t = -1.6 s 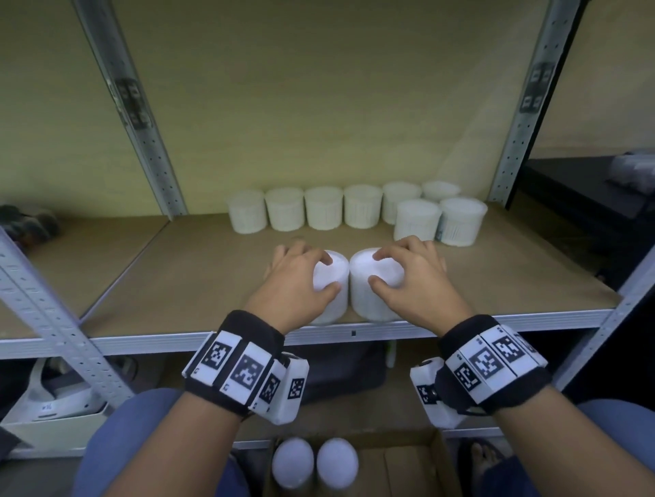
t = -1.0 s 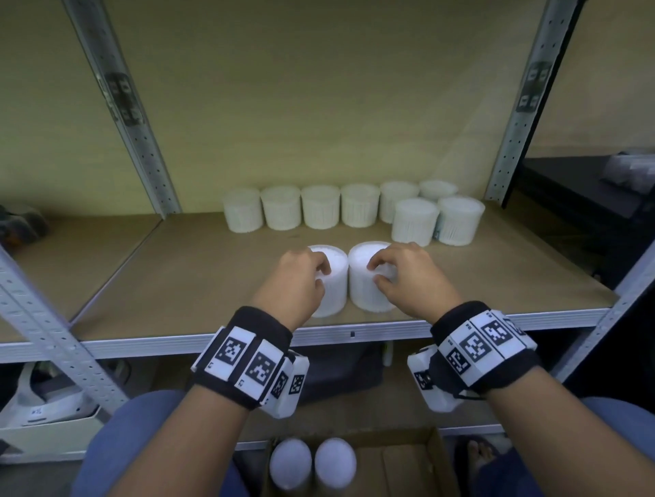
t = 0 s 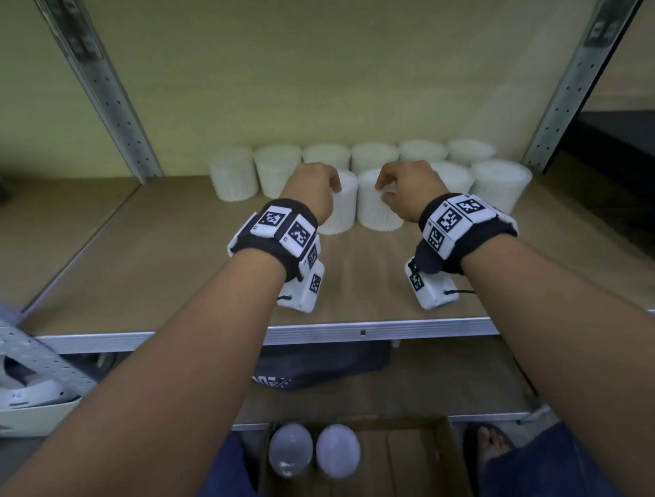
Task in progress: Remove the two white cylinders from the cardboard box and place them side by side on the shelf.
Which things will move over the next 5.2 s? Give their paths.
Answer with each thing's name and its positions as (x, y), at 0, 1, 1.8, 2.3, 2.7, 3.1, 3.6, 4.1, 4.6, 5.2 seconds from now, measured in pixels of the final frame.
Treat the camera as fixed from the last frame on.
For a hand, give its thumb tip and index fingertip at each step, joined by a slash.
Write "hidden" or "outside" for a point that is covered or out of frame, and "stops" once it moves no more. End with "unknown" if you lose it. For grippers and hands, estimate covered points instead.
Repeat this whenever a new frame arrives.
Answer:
white cylindrical tub: (290, 450) (290, 450) (290, 450) (294, 454) (299, 446) (299, 448) (299, 451) (301, 449) (310, 415) (279, 378)
white cylindrical tub: (338, 451) (338, 451) (338, 451) (334, 455) (334, 449) (333, 451) (332, 452) (341, 444) (350, 409) (351, 374)
left hand: (319, 191)/(336, 185) (334, 218)/(330, 190) (302, 398)/(299, 371) (290, 464)/(288, 455) (298, 476)/(290, 429) unknown
right hand: (390, 190)/(378, 187) (388, 225)/(387, 193) (354, 367)/(352, 355) (345, 454)/(343, 448) (335, 463)/(337, 435) (327, 468)/(324, 433) (328, 480)/(323, 436) (340, 465)/(333, 424) (349, 438)/(333, 380) (338, 396)/(318, 312)

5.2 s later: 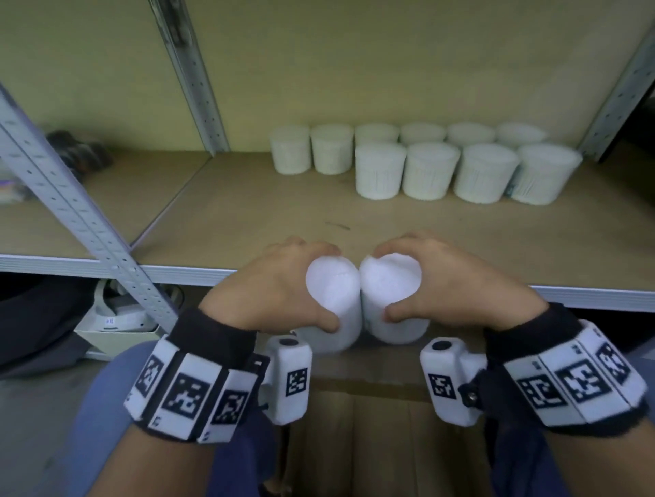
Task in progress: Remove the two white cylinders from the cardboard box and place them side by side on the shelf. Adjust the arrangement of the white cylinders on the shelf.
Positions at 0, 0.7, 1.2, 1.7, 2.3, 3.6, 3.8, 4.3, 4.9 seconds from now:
white cylindrical tub: (331, 302) (313, 223) (313, 221) (305, 217) (287, 182) (277, 169) stops
white cylindrical tub: (392, 297) (362, 218) (360, 217) (353, 212) (323, 176) (333, 162) stops
white cylindrical tub: (543, 173) (543, 173) (543, 173) (543, 173) (543, 173) (543, 173) (543, 173) (535, 182) (534, 183)
left hand: (342, 325)/(348, 248) (331, 226)/(320, 198) (324, 221)/(322, 204) (299, 211)/(309, 201) (276, 173)/(286, 168) (370, 127)/(367, 114) (440, 124)/(434, 110) (508, 145)/(489, 136) (510, 151)/(490, 140)
right hand: (379, 317)/(366, 255) (351, 224)/(357, 203) (363, 221)/(363, 205) (366, 210)/(352, 203) (337, 169)/(322, 164) (408, 136)/(406, 126) (473, 131)/(472, 123) (537, 145)/(544, 140) (535, 146)/(543, 140)

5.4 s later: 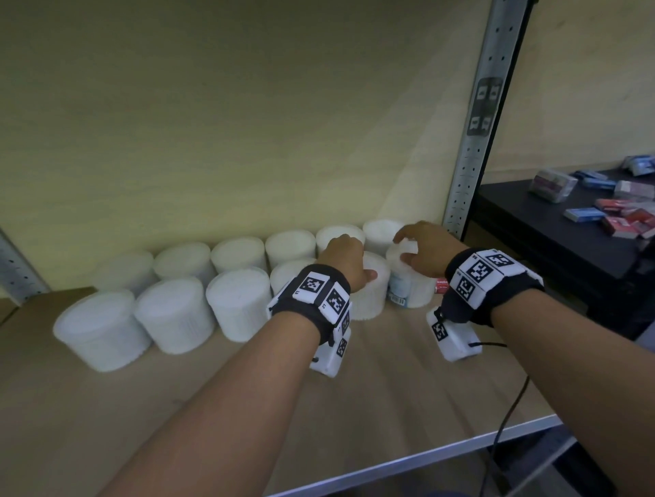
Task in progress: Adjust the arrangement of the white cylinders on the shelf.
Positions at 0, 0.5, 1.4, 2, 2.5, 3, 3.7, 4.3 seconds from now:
right hand: (401, 255)/(397, 243) (397, 261)/(406, 245) (399, 262)/(408, 244) (396, 256)/(415, 246) (406, 263)/(406, 247) stops

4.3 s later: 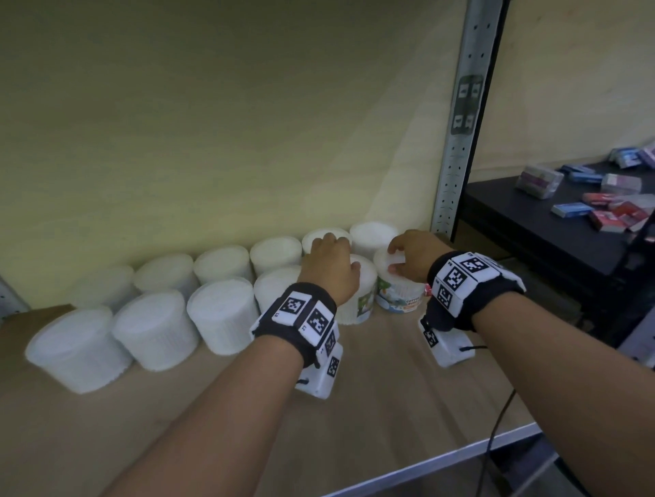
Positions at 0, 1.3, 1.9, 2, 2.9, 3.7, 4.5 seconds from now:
white cylindrical tub: (353, 292) (352, 291) (351, 289) (351, 288) (351, 288) (380, 351) (395, 380)
white cylindrical tub: (400, 281) (400, 280) (399, 281) (399, 280) (399, 280) (447, 348) (473, 382)
left hand: (355, 264)/(347, 252) (372, 270)/(349, 257) (365, 263)/(353, 247) (367, 261)/(346, 249) (364, 274)/(348, 253) (404, 344)/(381, 313) (428, 380)/(397, 340)
right hand: (388, 263)/(391, 246) (389, 264)/(393, 248) (389, 264)/(392, 247) (389, 264)/(392, 247) (389, 267)/(392, 249) (435, 328)/(433, 303) (462, 360)/(454, 329)

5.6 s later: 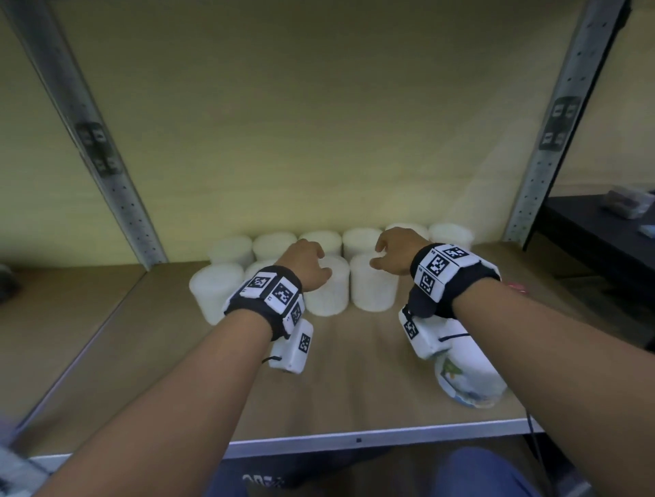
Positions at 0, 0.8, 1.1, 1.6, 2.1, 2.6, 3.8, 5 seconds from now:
left hand: (330, 268)/(320, 252) (336, 270)/(323, 254) (336, 271)/(323, 255) (335, 271)/(323, 255) (335, 271)/(323, 256) (335, 271)/(323, 256) (335, 270)/(323, 257) (318, 275)/(331, 256)
right hand: (371, 259)/(380, 249) (360, 268)/(376, 253) (365, 268)/(373, 252) (356, 269)/(374, 253) (376, 265)/(362, 252) (362, 270)/(376, 254) (373, 258)/(371, 244) (363, 268)/(374, 252)

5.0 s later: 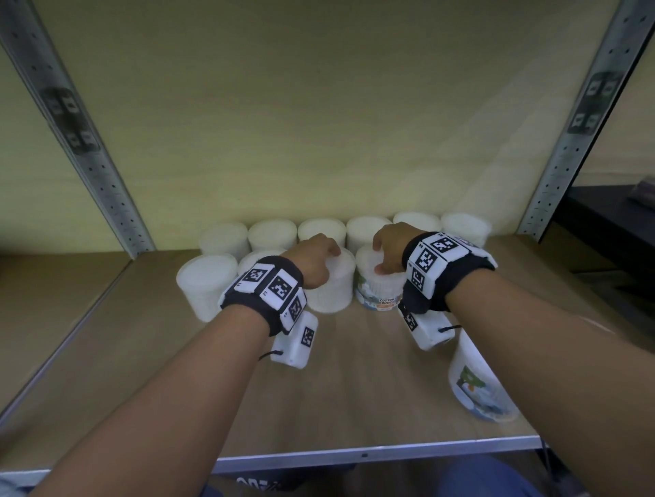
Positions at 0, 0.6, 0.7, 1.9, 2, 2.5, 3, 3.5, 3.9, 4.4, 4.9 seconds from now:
white cylindrical tub: (331, 281) (333, 282) (333, 281) (332, 278) (332, 278) (332, 277) (332, 277) (327, 309) (327, 357) (345, 384) (345, 382)
white cylindrical tub: (380, 279) (380, 279) (380, 279) (378, 279) (378, 278) (378, 279) (376, 279) (381, 311) (395, 359) (418, 383) (422, 385)
left hand: (321, 269)/(335, 248) (346, 262)/(328, 243) (343, 264)/(334, 242) (323, 265)/(346, 248) (331, 261)/(337, 243) (337, 260)/(333, 242) (337, 264)/(336, 245) (334, 294)/(333, 271) (339, 339)/(335, 308) (359, 363)/(352, 328) (339, 343)/(345, 316)
right hand: (370, 262)/(382, 244) (371, 257)/(379, 242) (372, 255)/(380, 241) (373, 271)/(379, 250) (371, 272)/(377, 248) (374, 264)/(376, 244) (377, 265)/(379, 246) (376, 297)/(381, 274) (385, 345)/(393, 307) (412, 369)/(411, 325) (408, 358)/(408, 318)

